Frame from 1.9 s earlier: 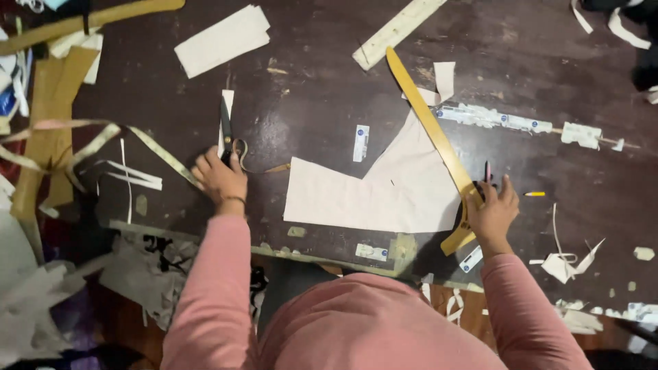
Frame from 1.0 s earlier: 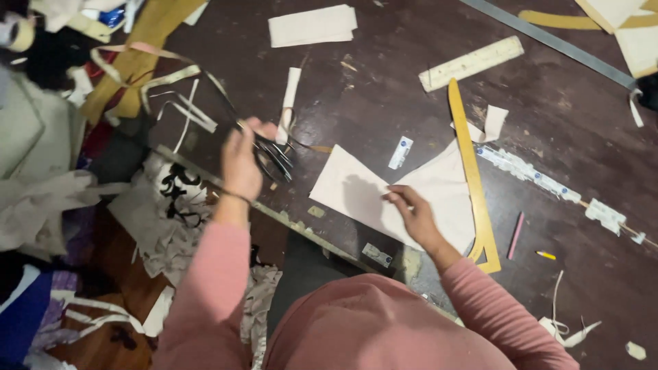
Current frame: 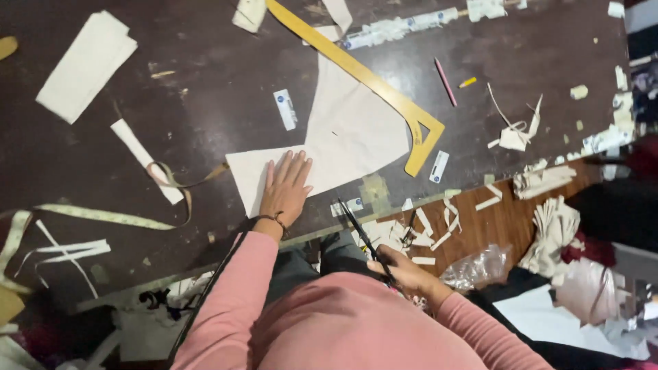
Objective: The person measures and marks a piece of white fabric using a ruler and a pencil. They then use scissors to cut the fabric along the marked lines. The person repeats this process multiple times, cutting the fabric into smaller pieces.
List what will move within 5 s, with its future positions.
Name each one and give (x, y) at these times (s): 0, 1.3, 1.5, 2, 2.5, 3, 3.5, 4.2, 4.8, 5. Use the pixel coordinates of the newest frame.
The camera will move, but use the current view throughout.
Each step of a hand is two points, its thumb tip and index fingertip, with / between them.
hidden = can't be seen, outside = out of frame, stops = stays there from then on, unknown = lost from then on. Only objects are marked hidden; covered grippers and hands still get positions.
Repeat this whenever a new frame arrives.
black tailor's scissors: (369, 245) (341, 210) (340, 211) (335, 194) (334, 188) (333, 182) (333, 172) (359, 237) (357, 237) (365, 249)
left hand: (311, 184)/(310, 160) (318, 189)/(316, 162) (318, 189)/(316, 162) (317, 189)/(315, 163) (316, 189)/(315, 163) (317, 190)/(315, 163) (314, 193)/(315, 167) (278, 221)/(254, 191) (278, 220)/(258, 183) (281, 222)/(259, 183)
right hand: (367, 261)/(375, 264) (328, 232)/(347, 242) (328, 230)/(345, 240) (320, 213)/(337, 223) (321, 202)/(337, 215) (317, 198)/(333, 210) (320, 184)/(334, 195) (352, 258)/(372, 255) (351, 263)/(374, 258) (359, 274)/(381, 268)

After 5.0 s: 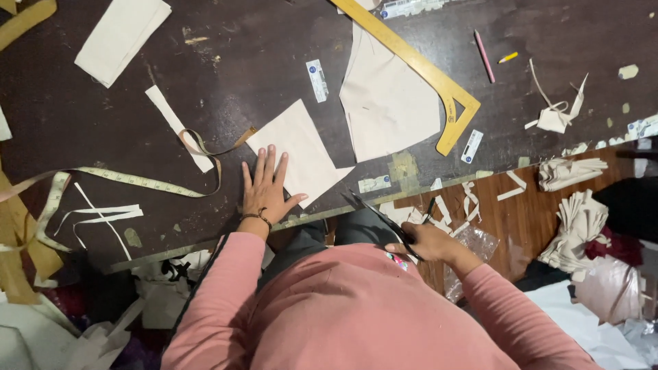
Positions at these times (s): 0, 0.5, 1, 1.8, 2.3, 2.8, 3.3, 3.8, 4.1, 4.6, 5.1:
black tailor's scissors: (392, 225) (365, 208) (362, 207) (356, 202) (350, 193) (346, 185) (338, 173) (330, 164) (328, 159) (318, 147) (326, 133)
left hand: (307, 195)/(286, 154) (318, 187)/(300, 145) (320, 186)/(306, 145) (321, 187)/(316, 150) (320, 187)/(314, 147) (320, 187)/(307, 145) (319, 187)/(305, 143) (319, 189)/(303, 144) (314, 187)/(303, 142) (307, 189)/(303, 143) (317, 186)/(303, 143)
right hand: (386, 249)/(406, 245) (359, 235)/(378, 229) (354, 230)/(373, 229) (351, 226)/(370, 227) (343, 217)/(364, 216) (343, 212)/(362, 207) (328, 199)/(353, 198) (333, 192)/(343, 182) (337, 189)/(341, 177) (321, 175)/(332, 163) (328, 154)/(341, 145)

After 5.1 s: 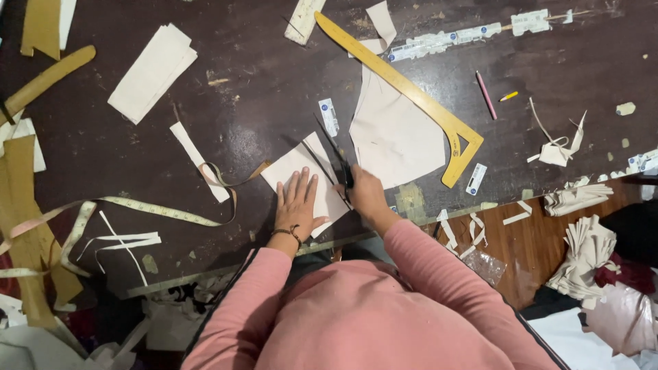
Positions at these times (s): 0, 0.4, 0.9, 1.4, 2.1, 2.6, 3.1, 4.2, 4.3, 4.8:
black tailor's scissors: (337, 166) (335, 177) (482, 171) (448, 126) stops
rectangular white fabric piece: (306, 186) (306, 190) (315, 180) (314, 166) stops
thin white fabric trimming: (327, 157) (327, 161) (474, 189) (464, 195) stops
left hand: (328, 218)/(316, 176) (311, 191)/(320, 184) (309, 193)/(303, 177) (323, 194)/(313, 173) (281, 186)/(281, 184) (294, 218)/(294, 220) (295, 217)/(292, 221) stops
right hand: (339, 187)/(351, 179) (355, 199)/(354, 186) (480, 175)/(499, 180) (450, 140)/(464, 135) (398, 143)/(395, 140) (329, 197)/(333, 194) (343, 191)/(345, 190) (351, 194)/(355, 190) stops

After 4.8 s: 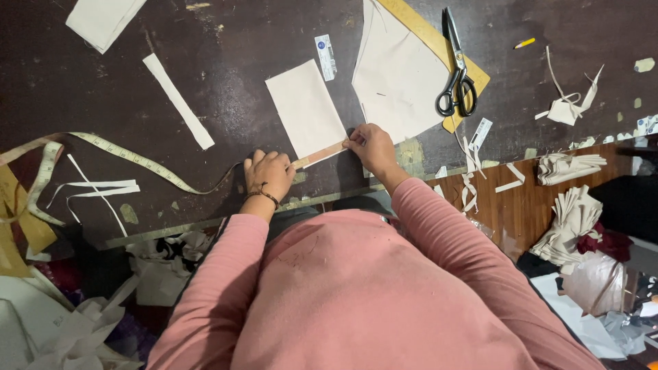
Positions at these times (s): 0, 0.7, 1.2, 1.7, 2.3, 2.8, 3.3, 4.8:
pink pencil: hidden hidden hidden (378, 163) (350, 179) (344, 176) (356, 162) (329, 57)
measuring tape: (105, 145) (107, 142) (107, 140) (113, 140) (111, 142) (109, 143) (104, 143) (67, 104)
left hand: (291, 166)/(286, 172) (292, 167)/(295, 163) (295, 163)/(308, 159) (291, 160)/(314, 155) (290, 161)/(313, 156) (290, 161)/(312, 156) (295, 164)/(317, 157) (256, 91)/(251, 95)
right hand: (348, 143)/(353, 139) (348, 143)/(354, 140) (348, 142)/(354, 137) (376, 160)/(366, 146) (334, 169)/(334, 161) (332, 168)/(332, 162) (343, 153)/(342, 145) (313, 62)/(316, 49)

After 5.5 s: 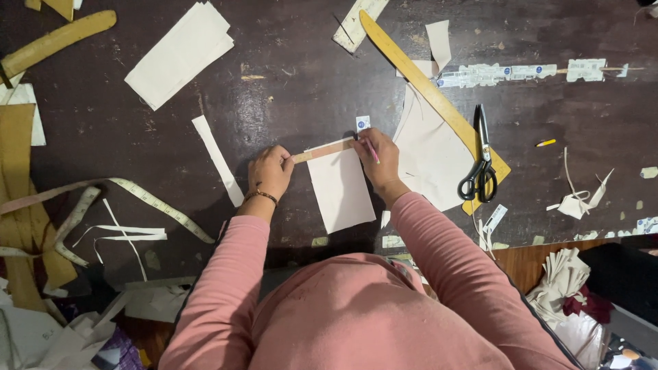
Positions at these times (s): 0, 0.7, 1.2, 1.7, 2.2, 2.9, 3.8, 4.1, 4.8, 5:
pink pencil: (372, 150) (387, 159) (353, 138) (369, 154) (367, 154) (366, 155) (368, 154) (368, 154) (351, 176) (347, 176)
left hand: (293, 159)/(287, 160) (290, 166)/(286, 165) (294, 165)/(288, 164) (295, 162)/(291, 161) (293, 163)/(289, 161) (295, 163)/(289, 161) (295, 162)/(289, 156) (305, 167)/(315, 161) (308, 166)/(319, 159) (307, 164)/(321, 159)
right hand: (351, 145)/(360, 138) (377, 142)/(374, 140) (340, 137)/(345, 128) (355, 147)/(355, 139) (350, 148)/(357, 143) (352, 149)/(355, 144) (352, 147)/(358, 142) (354, 148)/(359, 143) (339, 170)/(341, 163) (338, 175)/(342, 167)

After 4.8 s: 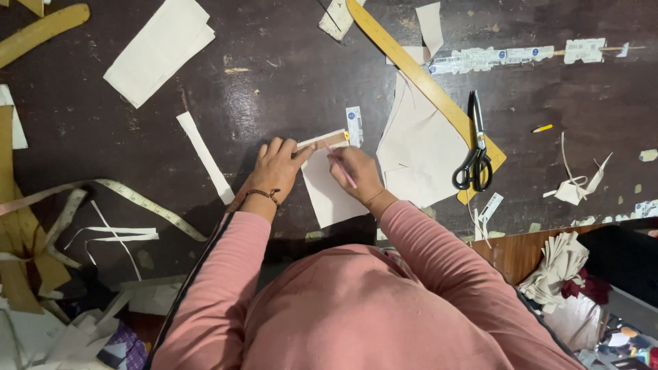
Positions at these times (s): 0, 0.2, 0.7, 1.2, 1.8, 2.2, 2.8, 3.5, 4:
black tailor's scissors: (477, 146) (477, 146) (477, 146) (477, 146) (477, 146) (477, 146) (481, 150) (519, 156) (518, 162)
pink pencil: (342, 168) (338, 168) (336, 164) (336, 164) (361, 162) (410, 156) (495, 118) (480, 116) (439, 131)
yellow L-shaped ruler: (434, 90) (434, 90) (434, 90) (434, 90) (434, 90) (434, 90) (434, 90) (436, 103) (392, 126)
left hand: (298, 159)/(309, 151) (296, 157)/(310, 151) (296, 158)/(311, 150) (296, 160)/(310, 151) (295, 161)/(312, 150) (258, 192)/(258, 174) (321, 213)/(324, 190) (323, 209)/(321, 189) (307, 207)/(312, 193)
right hand: (330, 162)/(331, 155) (329, 167)/(333, 159) (329, 162)/(332, 156) (327, 163)/(332, 157) (352, 150)/(353, 148) (400, 142)/(406, 145) (484, 138)/(494, 142) (467, 147)/(481, 128) (436, 150)/(441, 131)

